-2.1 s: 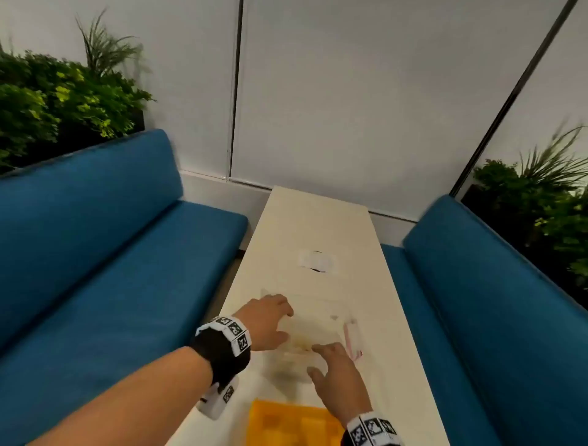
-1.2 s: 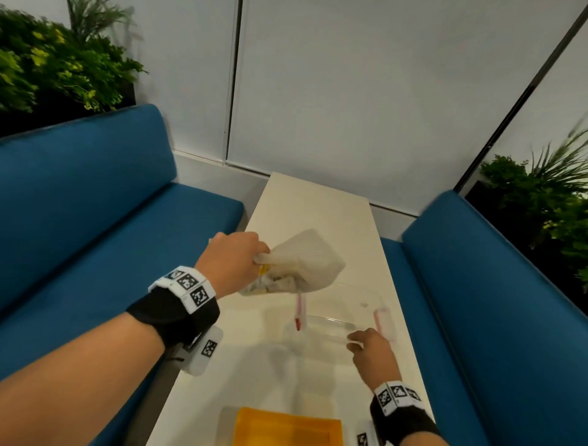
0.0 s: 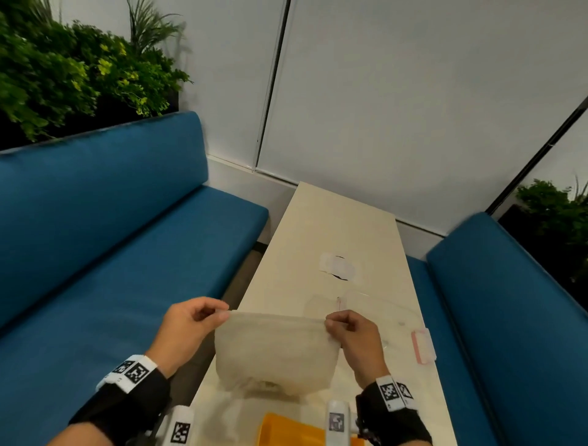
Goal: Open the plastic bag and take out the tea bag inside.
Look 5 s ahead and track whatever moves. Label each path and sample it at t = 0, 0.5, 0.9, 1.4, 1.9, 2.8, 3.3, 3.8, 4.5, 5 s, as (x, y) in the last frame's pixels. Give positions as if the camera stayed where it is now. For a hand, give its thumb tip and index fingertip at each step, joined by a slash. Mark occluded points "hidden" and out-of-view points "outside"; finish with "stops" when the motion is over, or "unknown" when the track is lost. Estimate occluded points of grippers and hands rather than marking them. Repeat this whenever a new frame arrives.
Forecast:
translucent plastic bag: (276, 353) (247, 368) (280, 358) (281, 368) (280, 335) (282, 357) (271, 366) (269, 372) (270, 371) (266, 358)
left hand: (226, 314)/(228, 310) (232, 324)/(234, 323) (234, 319)/(237, 317) (250, 321)/(245, 313) (255, 274)/(250, 284) (251, 356)/(262, 350) (239, 346)/(244, 348) (246, 343)/(244, 333) (258, 359)/(274, 354) (263, 391)/(274, 338)
right hand: (329, 324)/(328, 322) (234, 318)/(235, 320) (329, 336)/(329, 339) (329, 347)/(336, 354) (345, 294)/(344, 302) (336, 380)/(341, 379) (311, 382)/(306, 373) (305, 342)/(312, 362) (303, 350)/(295, 353) (303, 348)/(292, 350)

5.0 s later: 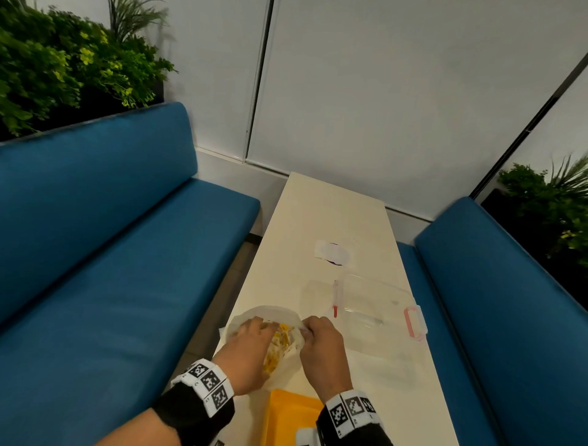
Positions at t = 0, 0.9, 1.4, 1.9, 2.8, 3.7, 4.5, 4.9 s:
bunch of yellow and white tea bags: hidden hidden (283, 348) (281, 344) (275, 337) (271, 309) (268, 309) (259, 328)
left hand: (270, 369)/(277, 320) (279, 341)/(278, 342) (274, 348)/(277, 342) (277, 329)/(280, 323) (267, 323)/(293, 317) (268, 293)/(277, 283) (267, 307)/(275, 293) (252, 317)/(262, 307)
right hand: (306, 326)/(296, 329) (310, 332)/(298, 326) (311, 332)/(300, 326) (313, 325)/(304, 323) (312, 323)/(303, 323) (273, 333)/(285, 307) (258, 355)/(256, 354) (276, 350)/(276, 349)

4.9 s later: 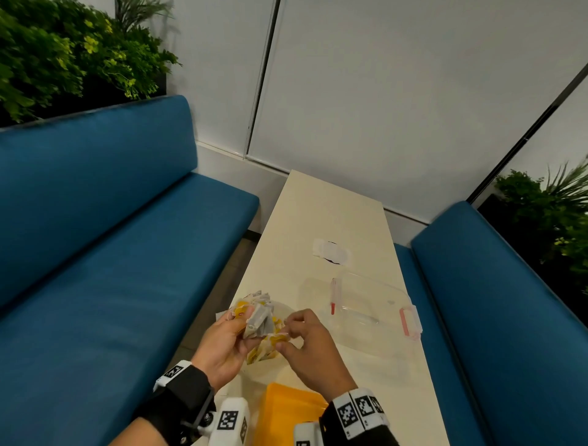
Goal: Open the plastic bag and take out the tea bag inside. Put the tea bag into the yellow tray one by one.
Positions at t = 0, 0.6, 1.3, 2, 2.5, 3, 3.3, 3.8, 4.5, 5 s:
bunch of yellow and white tea bags: (259, 322) (258, 330) (255, 340) (242, 419) outside outside outside outside (246, 436) (248, 431)
tea bag with yellow tag: hidden hidden (275, 345) (287, 406) (273, 410) (267, 407) (266, 406) (269, 402) stops
left hand: (253, 310)/(262, 301) (253, 311)/(271, 310) (259, 320)/(267, 318) (258, 413)/(263, 400) outside outside outside (267, 435)/outside (244, 375)/(267, 408) (246, 378)/(272, 402)
right hand: (275, 343)/(276, 343) (265, 337)/(261, 327) (276, 342)/(271, 341) (301, 396)/(291, 397) (283, 395)/(277, 395) (272, 394)/(273, 394) (271, 390)/(274, 387) (274, 391)/(278, 392) (239, 424)/(246, 406) (256, 411)/(236, 395)

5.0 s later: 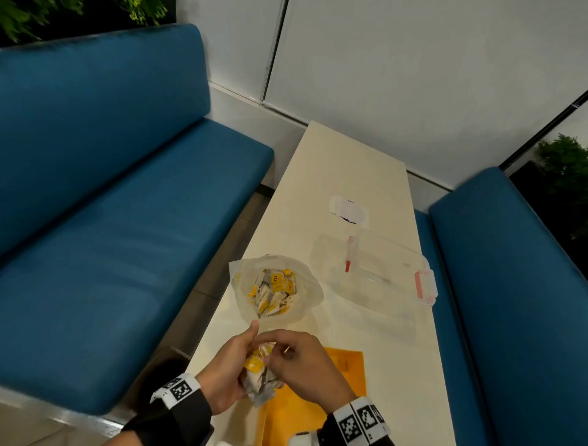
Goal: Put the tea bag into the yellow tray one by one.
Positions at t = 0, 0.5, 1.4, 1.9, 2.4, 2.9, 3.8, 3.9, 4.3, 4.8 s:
bunch of yellow and white tea bags: (260, 372) (263, 372) (245, 363) (246, 372) (247, 371) (248, 369) (267, 354) (269, 355) (264, 355) (254, 353)
tea bag with yellow tag: hidden (276, 354) (299, 372) (280, 363) (278, 356) (279, 354) hidden hidden hidden hidden
tea bag with yellow tag: hidden hidden hidden hidden hidden hidden hidden (273, 336) (284, 330) (301, 342)
left hand: (259, 325)/(283, 348) (262, 327)/(283, 351) (253, 326)/(265, 348) (275, 378)/(263, 368) (271, 382)/(261, 366) (271, 381)/(262, 364) (291, 378)/(288, 345) (290, 377)/(287, 346) (289, 366)/(284, 347) (268, 364)/(266, 344)
right hand: (269, 356)/(249, 340) (280, 351)/(273, 341) (309, 375)/(302, 370) (283, 372)/(277, 365) (283, 358)/(277, 355) (280, 357)/(279, 363) (273, 337)/(274, 338) (278, 335)/(280, 336) (290, 329)/(293, 324) (305, 340)/(308, 341)

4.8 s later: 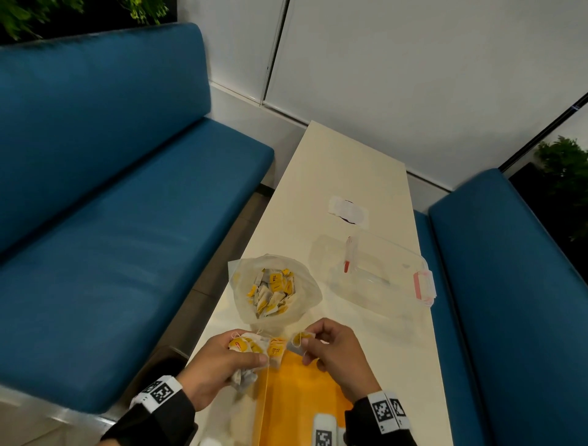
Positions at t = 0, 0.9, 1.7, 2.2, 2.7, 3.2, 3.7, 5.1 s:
bunch of yellow and white tea bags: (252, 352) (249, 365) (242, 368) (237, 348) (238, 347) (241, 358) (242, 363) (244, 364)
tea bag with yellow tag: (300, 342) (277, 364) stops
tea bag with yellow tag: hidden hidden hidden hidden (244, 347) (292, 351) (291, 370) (275, 376)
left hand: (266, 364)/(264, 343) (271, 385)/(259, 361) (253, 335)/(260, 349) (229, 312)/(253, 334) (233, 316)/(255, 331) (245, 329)/(256, 338) (263, 356)/(257, 348) (252, 331)/(258, 349)
right hand: (303, 340)/(306, 341) (281, 370)/(281, 366) (278, 349)/(277, 348) (236, 353)/(241, 341) (244, 351)/(249, 348) (302, 343)/(307, 346) (297, 365)/(301, 365) (284, 366)/(286, 363)

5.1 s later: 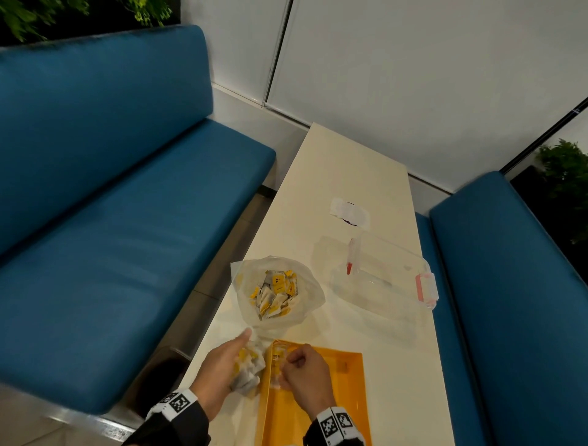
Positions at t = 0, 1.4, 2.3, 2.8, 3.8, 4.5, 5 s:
bunch of yellow and white tea bags: (247, 366) (243, 351) (248, 359) stops
tea bag with yellow tag: hidden hidden (295, 370) (276, 386) stops
left hand: (255, 333)/(261, 351) (242, 319)/(264, 335) (272, 362)/(266, 350) (277, 380)/(263, 357) (237, 322)/(260, 343) (236, 316)/(263, 340) (238, 321)/(259, 340)
right hand: (287, 368)/(288, 364) (252, 358)/(239, 354) (300, 363)/(302, 365) (275, 383)/(280, 381) (276, 351)/(278, 348) (252, 343)/(246, 339) (283, 316)/(282, 313)

